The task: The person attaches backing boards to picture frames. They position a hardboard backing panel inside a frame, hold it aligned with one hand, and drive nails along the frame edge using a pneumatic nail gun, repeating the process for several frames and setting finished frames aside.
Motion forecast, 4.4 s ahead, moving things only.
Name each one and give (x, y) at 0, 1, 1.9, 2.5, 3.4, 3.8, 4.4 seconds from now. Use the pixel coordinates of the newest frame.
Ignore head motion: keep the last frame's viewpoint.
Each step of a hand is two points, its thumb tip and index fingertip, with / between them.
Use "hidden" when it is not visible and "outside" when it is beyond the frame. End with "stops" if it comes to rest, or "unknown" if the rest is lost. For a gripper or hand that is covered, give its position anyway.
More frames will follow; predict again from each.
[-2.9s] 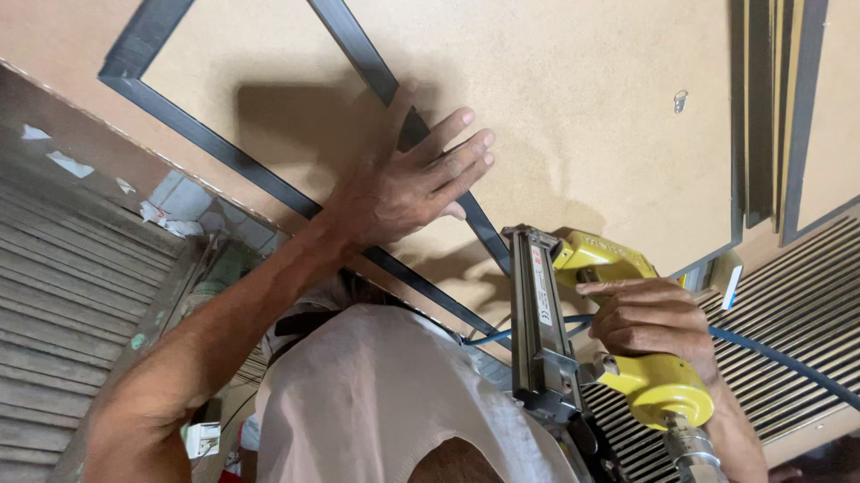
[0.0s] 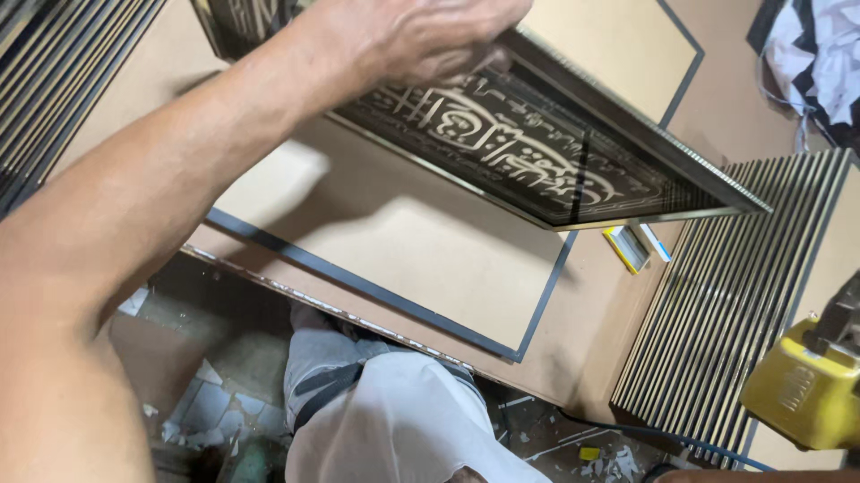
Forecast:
yellow pneumatic nail gun: (813, 376) (538, 266) (425, 299) (446, 303) (544, 356) (565, 364) (581, 367)
black calligraphy picture frame with hardboard backing: (484, 121) (363, 223) (363, 223) (363, 223) (363, 223) (363, 223) (457, 103)
left hand: (492, 66)/(487, 20) (354, 327)/(363, 276) (361, 312)/(363, 253) (358, 317)/(360, 251) (412, 343)/(417, 293) (391, 331)/(409, 304) (534, 106)/(535, 73)
right hand: (757, 409)/(766, 409) (548, 297)/(559, 291) (445, 333)/(445, 317) (459, 339)/(469, 323) (569, 394)/(567, 381) (572, 388)/(584, 384) (582, 373)/(596, 371)

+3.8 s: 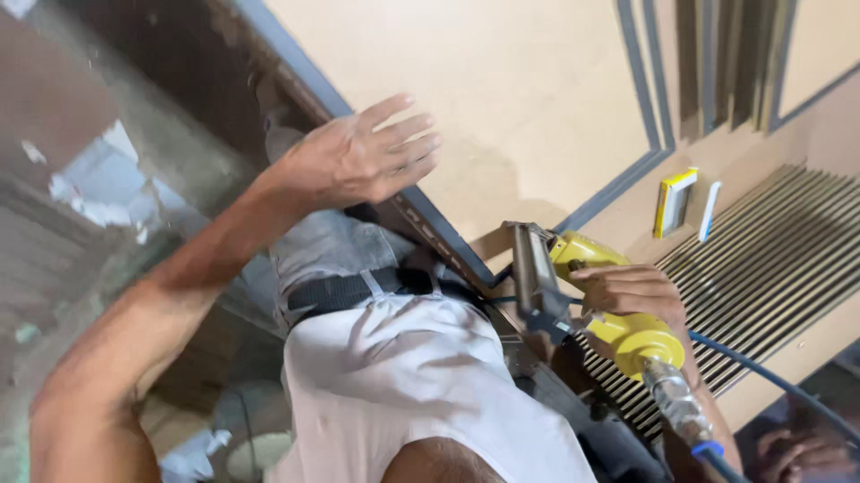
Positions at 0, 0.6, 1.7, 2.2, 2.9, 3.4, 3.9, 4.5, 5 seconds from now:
yellow pneumatic nail gun: (591, 298) (557, 296) (546, 285) (517, 309) (560, 371) (459, 315) (452, 312) (549, 221) (532, 176)
black calligraphy picture frame with hardboard backing: (470, 94) outside outside outside outside stops
left hand: (393, 178)/(433, 153) outside outside outside (471, 196)/(521, 167) (565, 81)/(617, 24) (585, 109)/(656, 49) (449, 183)/(503, 158) (457, 153)/(501, 118)
right hand: (587, 326)/(603, 327) (555, 302)/(569, 305) (526, 282)/(534, 291) (502, 305)/(518, 305) (552, 387)/(559, 395) (433, 339)/(456, 338) (429, 333)/(450, 336) (573, 198)/(572, 198) (545, 165)/(552, 181)

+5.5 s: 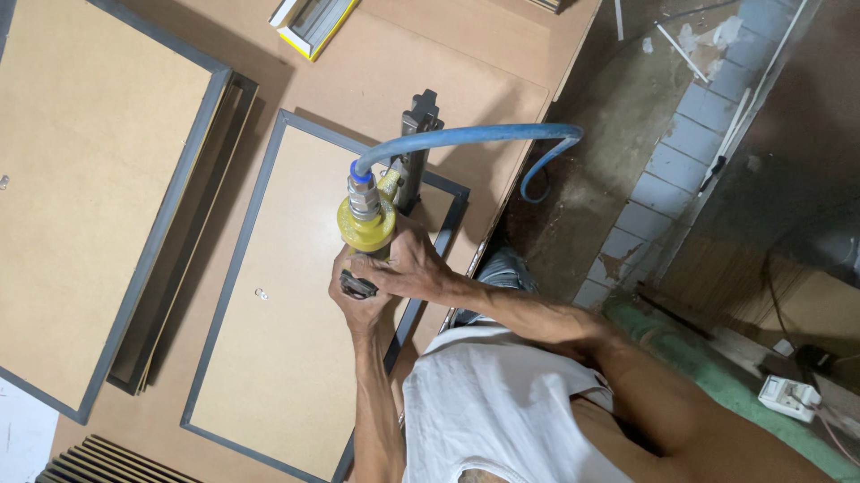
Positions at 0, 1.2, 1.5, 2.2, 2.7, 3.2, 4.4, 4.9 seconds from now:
yellow pneumatic nail gun: (379, 212) (292, 164) (339, 173) (330, 116) (322, 110) (284, 204) (239, 294) (205, 330)
left hand: (393, 275)/(358, 240) (318, 240)/(295, 213) (330, 265)/(282, 244) (266, 285)/(249, 291) (272, 285)/(254, 291) (258, 277)/(246, 285) (235, 322)/(224, 328) (234, 311)/(226, 318)
right hand: (353, 264)/(357, 234) (268, 222)/(272, 185) (333, 223)/(322, 201) (343, 121)/(345, 116) (329, 109)/(326, 106) (306, 209)/(299, 212) (254, 294)/(249, 296) (213, 330)/(210, 333)

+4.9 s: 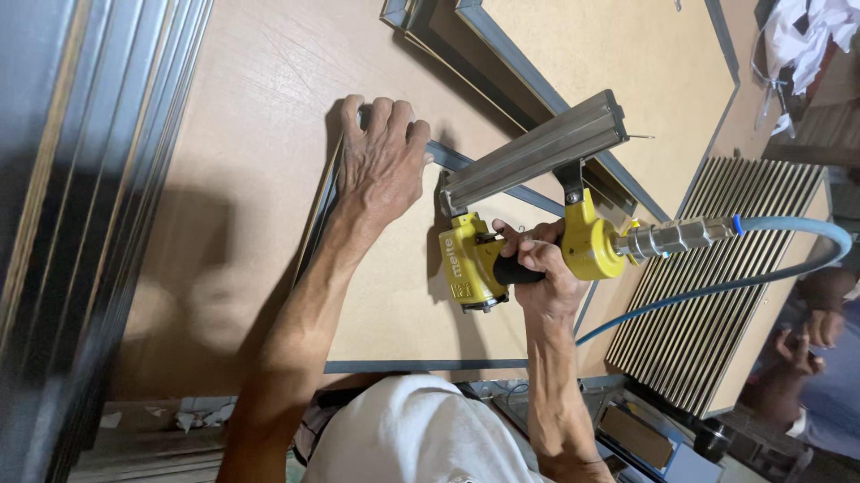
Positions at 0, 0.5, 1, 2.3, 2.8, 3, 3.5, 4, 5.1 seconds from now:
yellow pneumatic nail gun: (524, 225) (521, 224) (479, 160) (438, 251) (437, 253) (448, 262) (525, 320) (518, 325) (487, 328)
left hand: (432, 158)/(415, 138) (427, 155)/(414, 133) (320, 293)/(285, 257) (313, 277)/(294, 253) (312, 274)/(295, 253) (314, 274)/(293, 251) (387, 339)/(372, 288) (393, 343)/(379, 279) (392, 322)/(386, 280)
right hand: (537, 248)/(536, 246) (532, 249)/(534, 246) (482, 196)/(489, 194) (452, 288)/(462, 282) (447, 290)/(453, 286) (458, 300)/(476, 295) (542, 345)/(548, 332) (535, 347)/(539, 338) (518, 359)/(517, 348)

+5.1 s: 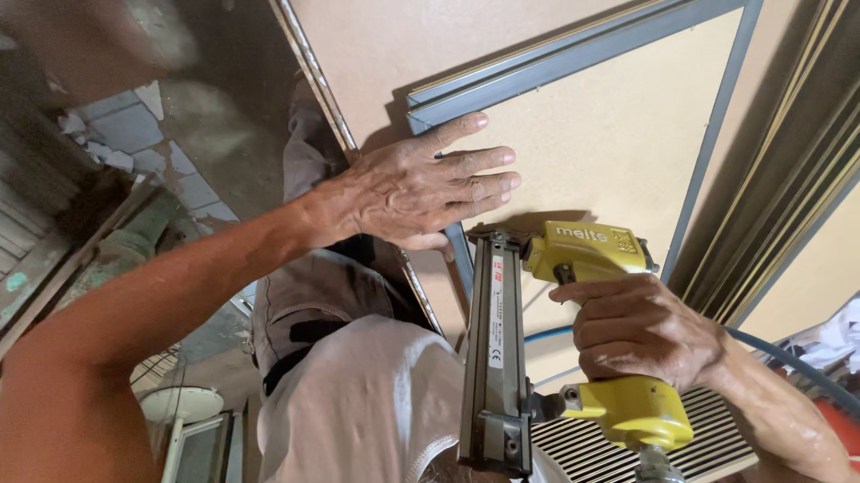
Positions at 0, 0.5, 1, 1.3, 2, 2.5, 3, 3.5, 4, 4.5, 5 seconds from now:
yellow pneumatic nail gun: (571, 322) (583, 357) (561, 394) (566, 392) (557, 435) (555, 430) (589, 444) (499, 406) (498, 407) (497, 399) (486, 400)
black calligraphy picture frame with hardboard backing: (591, 168) (591, 168) (591, 168) (591, 168) (591, 168) (591, 168) (528, 237) (596, 297) (751, 216) (856, 246) outside
left hand: (451, 234)/(509, 191) (435, 263)/(505, 190) (464, 266)/(506, 263) (463, 263)/(508, 264) (467, 336)/(508, 310) (473, 317)/(510, 311) (447, 295)/(464, 288) (507, 338)/(515, 338) (795, 254)/(813, 260) outside (854, 244)/(858, 239)
right hand: (579, 376)/(586, 365) (583, 410)/(589, 396) (567, 435)/(582, 426) (573, 442)/(582, 425) (565, 474)/(570, 462) (567, 470)/(570, 455) (561, 445)/(569, 453) (491, 404)/(495, 410) (496, 405)/(500, 413) (493, 394)/(494, 401) (480, 394)/(480, 401)

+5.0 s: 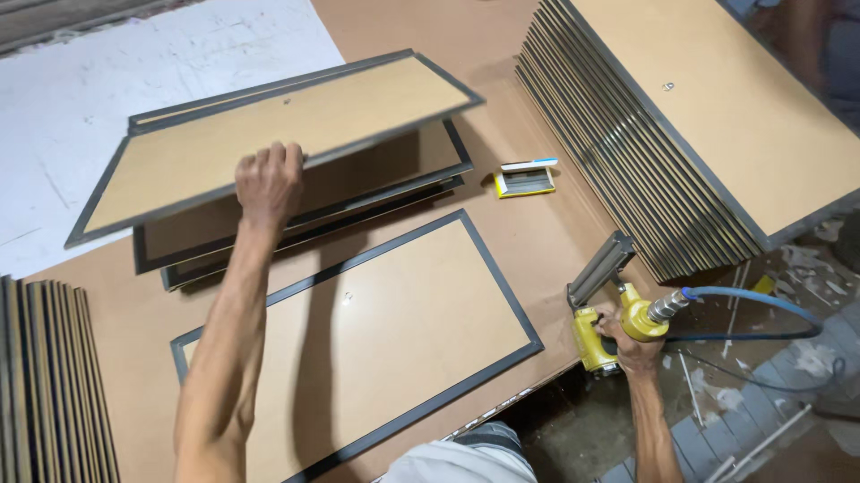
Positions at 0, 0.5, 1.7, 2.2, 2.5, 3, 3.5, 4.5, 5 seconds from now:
yellow pneumatic nail gun: (615, 309) (617, 316) (463, 320) (473, 319) (449, 301) (429, 240) (433, 240) (527, 276) (501, 250)
black calligraphy picture frame with hardboard backing: (275, 141) (296, 170) (309, 171) stops
left hand: (298, 148)/(290, 155) (384, 235)/(366, 198) (429, 376)/(423, 331) (431, 378)/(427, 331) (422, 357)/(415, 314) (402, 302)/(396, 270) (399, 302)/(396, 274) (345, 306)/(335, 306) (370, 313)/(356, 315)
right hand: (607, 317)/(617, 316) (606, 336)/(614, 331) (437, 339)/(452, 326) (447, 338)/(459, 321) (423, 322)/(437, 307) (394, 261)/(412, 256) (401, 262)/(421, 243) (523, 278)/(535, 279) (508, 261)/(512, 255)

